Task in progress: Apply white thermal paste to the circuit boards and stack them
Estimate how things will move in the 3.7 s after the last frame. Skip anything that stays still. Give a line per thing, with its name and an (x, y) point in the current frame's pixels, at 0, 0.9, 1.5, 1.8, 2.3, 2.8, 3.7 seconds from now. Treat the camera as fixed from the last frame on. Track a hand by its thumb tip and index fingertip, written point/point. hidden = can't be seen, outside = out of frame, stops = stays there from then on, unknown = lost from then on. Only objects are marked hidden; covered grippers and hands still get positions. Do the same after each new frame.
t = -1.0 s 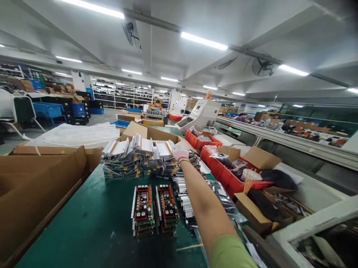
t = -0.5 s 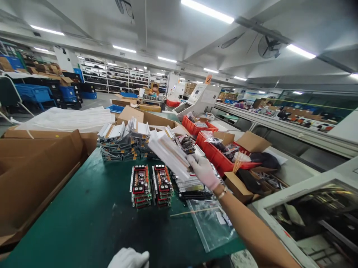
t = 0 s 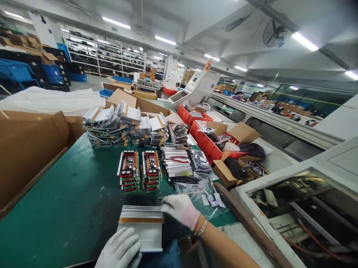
aluminum heat sink with orange tape stripe: (141, 228) (143, 220) (142, 220) (144, 220) (143, 223) (143, 221) (144, 220)
thin black strip: hidden (178, 182) (159, 239) (157, 220) (152, 217) (155, 225) (178, 230)
right hand: (160, 208)/(160, 206) (185, 180)/(184, 182) (166, 236)/(161, 238) (178, 222)/(168, 222) (167, 219)/(158, 220) (177, 224)/(167, 228) (195, 227)/(189, 231)

